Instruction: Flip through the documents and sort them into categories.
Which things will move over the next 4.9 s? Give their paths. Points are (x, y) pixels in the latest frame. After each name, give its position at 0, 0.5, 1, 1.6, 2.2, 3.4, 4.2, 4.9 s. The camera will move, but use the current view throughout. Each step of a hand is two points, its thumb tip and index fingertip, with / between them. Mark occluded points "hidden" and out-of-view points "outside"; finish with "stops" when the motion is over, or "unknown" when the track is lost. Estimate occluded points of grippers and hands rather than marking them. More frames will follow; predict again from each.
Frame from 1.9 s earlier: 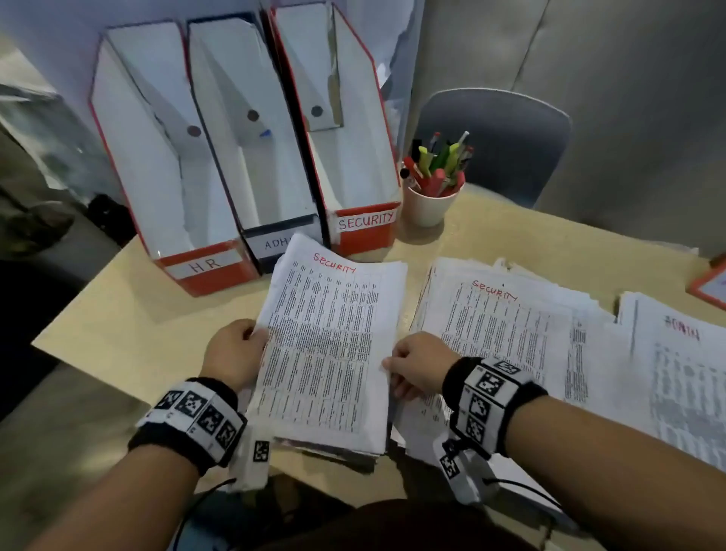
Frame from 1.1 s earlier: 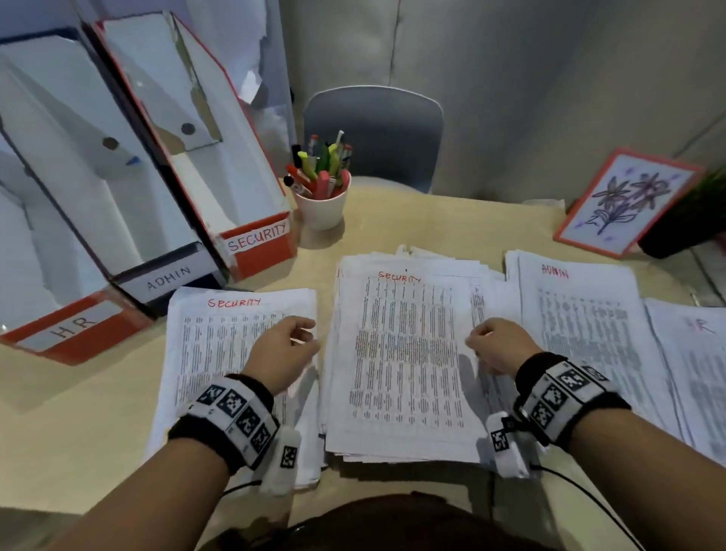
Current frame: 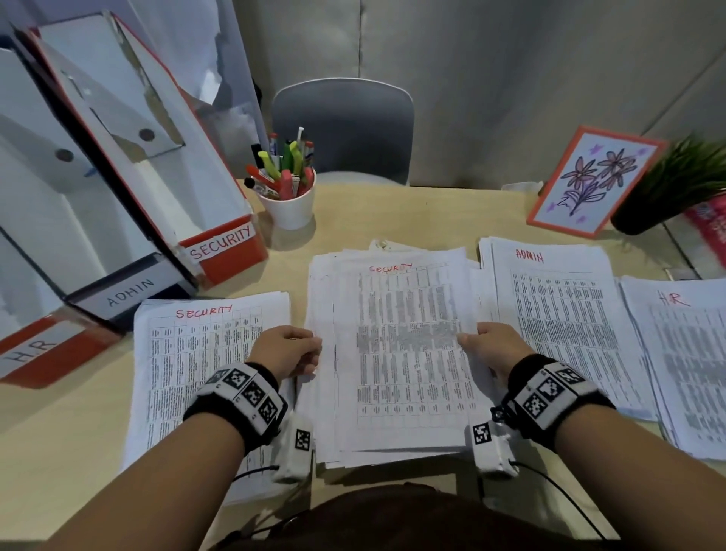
printed sheet with red SECURITY heading: (406, 347) (467, 328) (462, 337) (447, 340) (387, 345) (222, 394) (205, 372) (205, 372)
printed sheet with black ADMIN heading and blue footer: hidden (371, 351) (360, 342) (350, 343) hidden (437, 347) (439, 355) (428, 416)
left hand: (319, 345)/(312, 343) (341, 342)/(302, 322) (331, 348)/(308, 327) (302, 334)/(310, 324) (319, 313)/(325, 317) (164, 401)/(151, 410) (308, 327)/(296, 314) (333, 341)/(311, 331)
right hand: (458, 333)/(472, 336) (522, 339)/(533, 337) (513, 343)/(504, 344) (500, 342)/(491, 347) (448, 335)/(444, 339) (469, 332)/(483, 326) (494, 345)/(491, 346) (483, 381)/(480, 375)

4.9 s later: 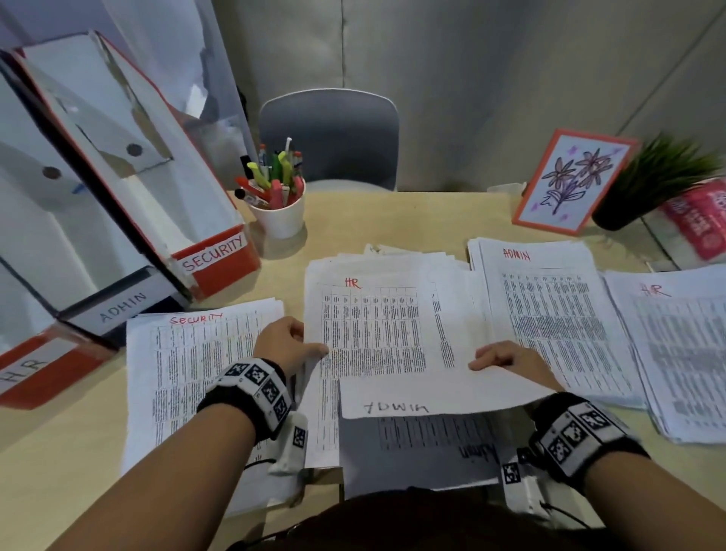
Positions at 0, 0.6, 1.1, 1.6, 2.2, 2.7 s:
printed sheet with black ADMIN heading and blue footer: (425, 415) (420, 362) (482, 337) (550, 322) (546, 316) (558, 312)
printed sheet with red HR heading: (372, 341) (372, 341) (372, 341) (372, 341) (372, 341) (393, 363)
left hand: (329, 346)/(307, 338) (316, 338)/(299, 314) (317, 349)/(306, 340) (300, 359)/(283, 357) (320, 348)/(307, 341) (312, 358)/(324, 352)
right hand: (477, 378)/(474, 372) (476, 355)/(478, 365) (550, 317)/(551, 308) (636, 307)/(616, 299) (615, 305)/(610, 289) (452, 353)/(450, 327)

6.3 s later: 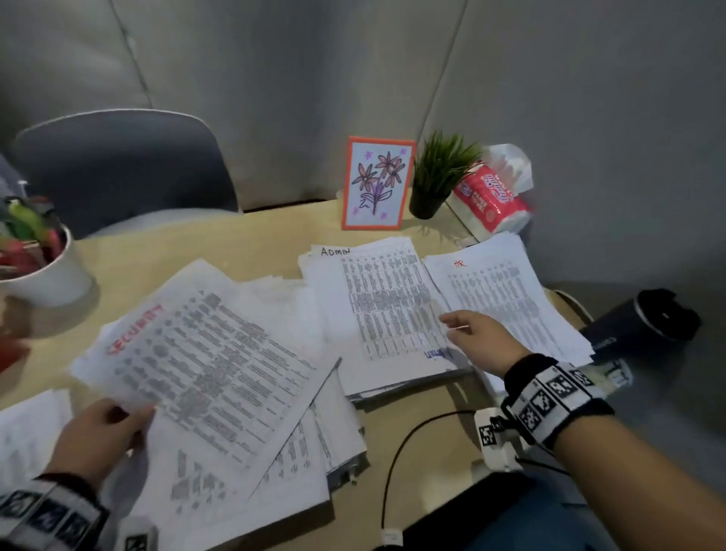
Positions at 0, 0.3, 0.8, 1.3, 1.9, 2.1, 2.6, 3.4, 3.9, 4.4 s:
bunch of SECURITY sheets: hidden (230, 400) (228, 420) (252, 419) (247, 434) (238, 410) (224, 430) (252, 468) (242, 450) (225, 440)

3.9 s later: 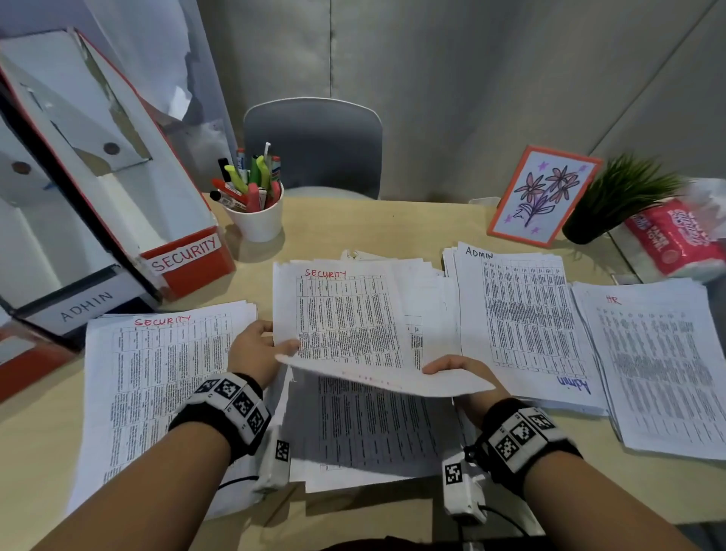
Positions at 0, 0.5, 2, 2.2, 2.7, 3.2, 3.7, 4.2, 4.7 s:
bunch of SECURITY sheets: (380, 398) (372, 383) (370, 331) (364, 313) (249, 347) (166, 421) (160, 400) stops
left hand: (296, 344)/(285, 334) (311, 322)/(316, 354) (312, 319)/(313, 303) (301, 320)/(300, 310) (183, 370)/(179, 381) (91, 439)/(104, 446) (192, 363)/(194, 346) (316, 362)/(288, 342) (304, 353)/(284, 350)
right hand: (429, 377)/(425, 375) (426, 378)/(428, 366) (414, 342)/(407, 322) (411, 341)/(409, 318) (336, 367)/(328, 366) (253, 420)/(239, 422) (347, 355)/(342, 347) (425, 367)/(443, 367) (423, 359)/(434, 361)

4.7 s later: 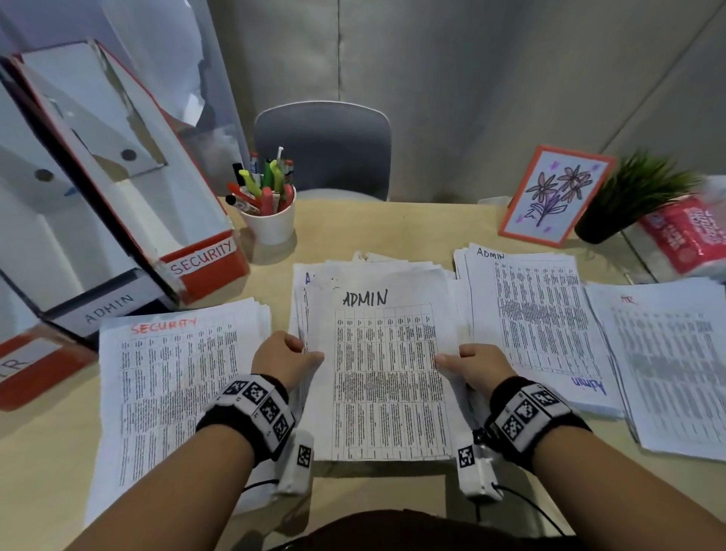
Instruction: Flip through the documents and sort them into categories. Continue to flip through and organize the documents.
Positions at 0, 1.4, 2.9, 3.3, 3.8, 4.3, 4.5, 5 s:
bunch of ADMIN sheets: (383, 369) (383, 375) (380, 383) (376, 380) (370, 371) (388, 319) (374, 337) (481, 315)
left hand: (318, 354)/(298, 350) (327, 320)/(318, 346) (303, 348)/(303, 345) (329, 359)/(326, 354) (316, 338)/(316, 331) (320, 293)/(319, 271) (316, 328)/(324, 295) (424, 314)/(429, 309)
right hand: (436, 359)/(447, 361) (445, 358)/(443, 346) (439, 361)/(449, 366) (432, 362)/(431, 360) (431, 356)/(419, 342) (453, 295)/(453, 288) (429, 339)/(416, 319) (558, 329)/(547, 323)

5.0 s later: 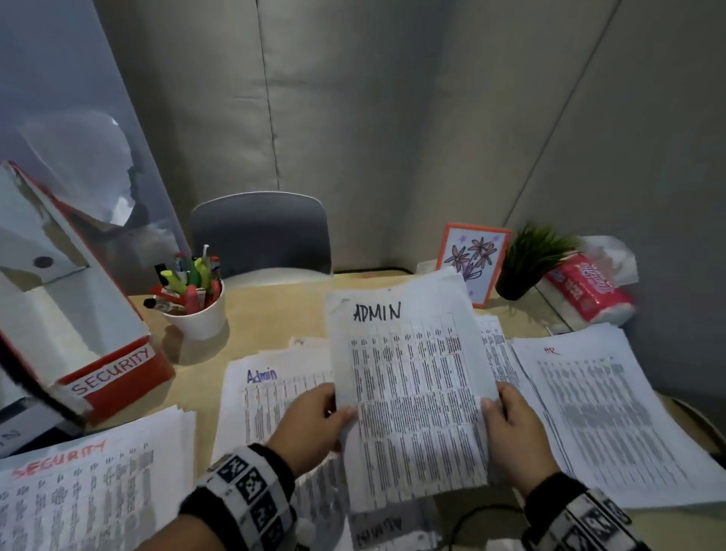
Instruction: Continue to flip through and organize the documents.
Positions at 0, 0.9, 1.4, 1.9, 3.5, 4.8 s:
bunch of ADMIN sheets: (414, 392) (467, 384) stops
printed sheet with blue Admin heading and black footer: (267, 420) (267, 420) (267, 420) hidden hidden (318, 514)
left hand: (353, 402)/(358, 396) (415, 382)/(411, 377) unknown
right hand: (484, 398)/(474, 393) (534, 402)/(526, 382) unknown

